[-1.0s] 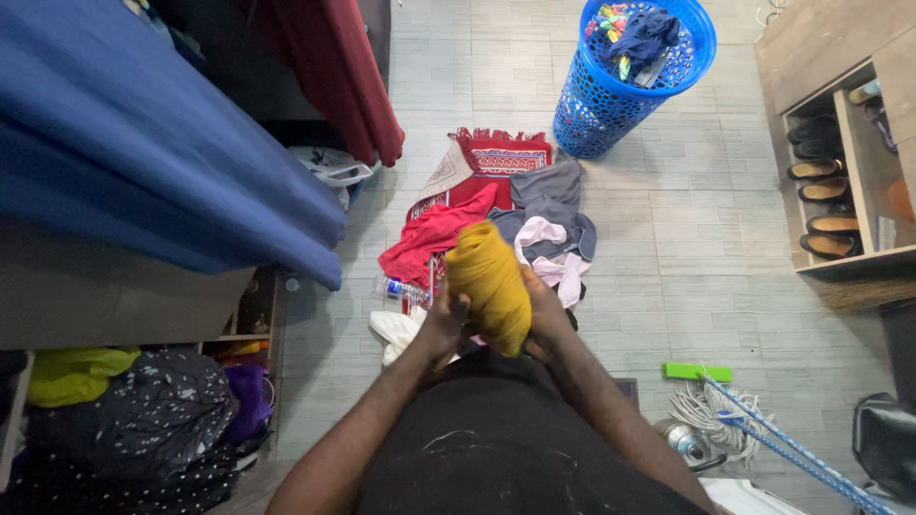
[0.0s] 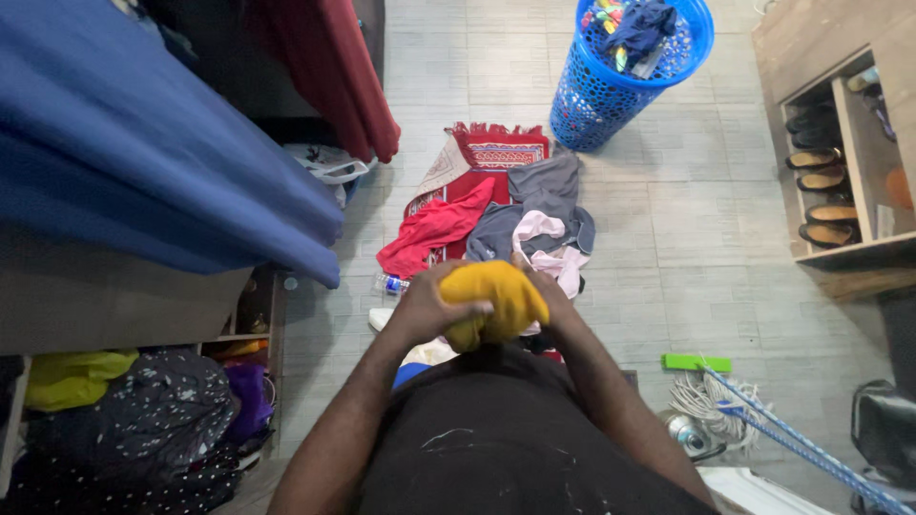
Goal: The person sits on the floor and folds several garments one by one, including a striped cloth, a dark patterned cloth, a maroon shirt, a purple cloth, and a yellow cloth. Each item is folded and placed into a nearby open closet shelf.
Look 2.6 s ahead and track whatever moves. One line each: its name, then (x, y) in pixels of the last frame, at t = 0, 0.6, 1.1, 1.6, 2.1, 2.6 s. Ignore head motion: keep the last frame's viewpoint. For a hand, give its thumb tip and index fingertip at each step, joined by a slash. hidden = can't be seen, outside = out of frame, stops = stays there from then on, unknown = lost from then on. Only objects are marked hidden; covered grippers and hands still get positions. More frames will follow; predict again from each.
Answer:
mustard yellow cloth: (494, 300) (476, 277) (480, 296) (518, 263) (424, 280) (380, 336)
left hand: (485, 307)/(474, 269) (446, 266)/(471, 261) (413, 259)/(450, 246) (499, 314)/(487, 266) (392, 278)/(404, 259) (347, 334)/(355, 314)
right hand: (521, 258)/(503, 276) (484, 293)/(475, 277) (509, 300)/(482, 271) (551, 254)/(497, 245) (501, 290)/(490, 285) (399, 333)/(370, 323)

